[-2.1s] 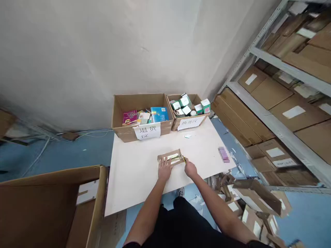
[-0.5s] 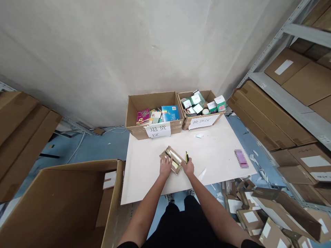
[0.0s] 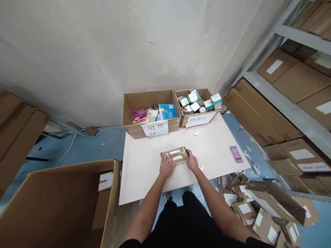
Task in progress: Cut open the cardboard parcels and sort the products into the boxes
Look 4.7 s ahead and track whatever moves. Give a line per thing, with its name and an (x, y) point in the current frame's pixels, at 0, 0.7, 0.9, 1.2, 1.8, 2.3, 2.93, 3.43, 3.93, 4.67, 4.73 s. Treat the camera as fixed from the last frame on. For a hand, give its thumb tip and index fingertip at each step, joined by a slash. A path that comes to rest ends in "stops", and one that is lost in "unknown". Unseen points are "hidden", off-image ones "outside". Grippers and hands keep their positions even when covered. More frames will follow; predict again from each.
small taped cardboard parcel: (174, 156) (173, 156) (173, 156) (174, 156) (173, 155) (172, 156) (171, 157) (175, 156) (180, 157) stops
yellow and black utility knife: (187, 153) (184, 158) (185, 159) (187, 162) (186, 155) (186, 156) (190, 158) (207, 148) stops
left hand: (175, 164)/(173, 156) (175, 162)/(173, 154) (175, 162)/(173, 154) (175, 162)/(174, 154) (176, 162)/(173, 155) (175, 162)/(172, 155) (176, 163)/(171, 156) (170, 159)/(168, 151) (173, 156)/(172, 156) (178, 164)/(179, 158) (178, 165)/(180, 161)
right hand: (188, 156)/(187, 150) (184, 164)/(184, 155) (186, 166)/(186, 158) (188, 166)/(187, 158) (188, 160)/(186, 154) (189, 159)/(184, 151) (190, 161)/(189, 156) (207, 153)/(208, 152) unknown

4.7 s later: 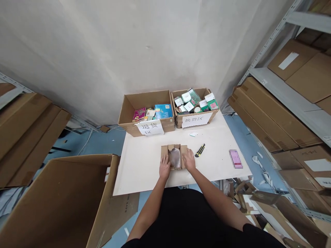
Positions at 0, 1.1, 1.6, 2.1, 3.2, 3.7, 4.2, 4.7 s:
small taped cardboard parcel: (174, 157) (173, 157) (148, 158) stops
translucent plastic bag: (175, 158) (172, 155) (175, 154) (175, 149) hidden (194, 153) stops
small orange booklet: hidden hidden (177, 158) (176, 153) (176, 155) (180, 154) (178, 141) (181, 133)
left hand: (169, 165)/(172, 161) (170, 166)/(169, 157) (143, 168)/(141, 159) (167, 168)/(171, 161) (174, 161)/(174, 160) (177, 158)/(177, 157) (171, 148)/(170, 140) (175, 143)/(172, 133)
right hand: (184, 157)/(182, 153) (178, 155)/(175, 155) (181, 152)/(185, 145) (174, 163)/(173, 156) unknown

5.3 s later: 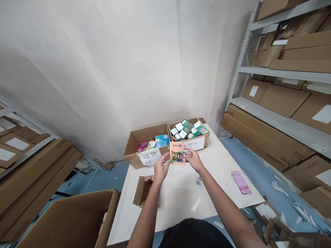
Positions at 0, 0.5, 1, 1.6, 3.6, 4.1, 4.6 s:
small taped cardboard parcel: (146, 192) (146, 192) (146, 192) (146, 192) (146, 192) (150, 191) (155, 197)
translucent plastic bag: (190, 181) (190, 181) (190, 181) (190, 181) (191, 182) (153, 181) (140, 200)
small orange booklet: (177, 153) (174, 151) (174, 153) (166, 153) (161, 144) stops
left hand: (172, 160)/(170, 153) (170, 157)/(168, 148) (175, 158)/(173, 149) (159, 158)/(157, 152) (190, 208)/(195, 199) (148, 201)/(150, 194) (147, 216)/(151, 215)
right hand: (182, 157)/(181, 150) (181, 154)/(182, 147) (176, 157)/(175, 149) (168, 154)/(169, 148) (190, 192)/(187, 193) (164, 182)/(162, 179) (146, 205)/(146, 205)

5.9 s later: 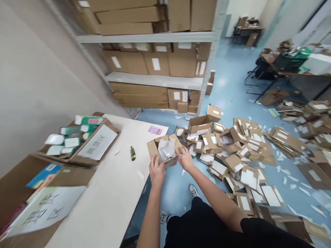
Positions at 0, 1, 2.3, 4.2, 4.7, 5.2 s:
left hand: (163, 164)/(166, 162) (194, 140)/(196, 133) outside outside outside outside
right hand: (178, 158)/(175, 156) (208, 136)/(207, 129) outside unknown

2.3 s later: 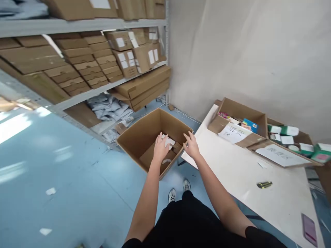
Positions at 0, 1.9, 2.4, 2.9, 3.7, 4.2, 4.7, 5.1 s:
small cardboard parcel with white label: (177, 147) hidden (176, 151) (167, 154) (145, 126) (164, 102) (235, 121) (241, 159)
left hand: (168, 143)/(167, 135) (168, 153)/(166, 150) (171, 157)/(169, 154) (167, 157)/(162, 154) (145, 133)/(145, 129) (160, 116)/(162, 113) (223, 131)/(228, 129) (236, 164)/(239, 164)

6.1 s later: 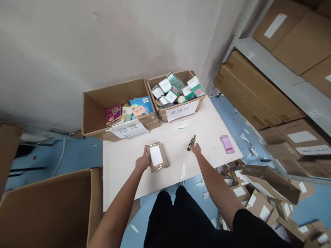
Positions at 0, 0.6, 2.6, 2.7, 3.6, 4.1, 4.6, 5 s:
yellow and black utility knife: (191, 143) (163, 148) (165, 159) (164, 154) (162, 162) (162, 163) (163, 164) (169, 166)
small cardboard parcel with white label: (157, 156) (157, 158) (152, 157) (149, 160) (148, 163) (148, 162) stops
left hand: (153, 163)/(151, 149) (155, 165)/(153, 150) (153, 167)/(151, 157) (150, 170)/(149, 164) (148, 171)/(150, 163) (149, 172)/(151, 163) (148, 172)/(151, 164) (143, 166)/(146, 158)
right hand: (191, 145)/(196, 143) (162, 155)/(163, 146) (157, 164)/(161, 162) (157, 161)/(161, 159) (157, 175)/(159, 162) unknown

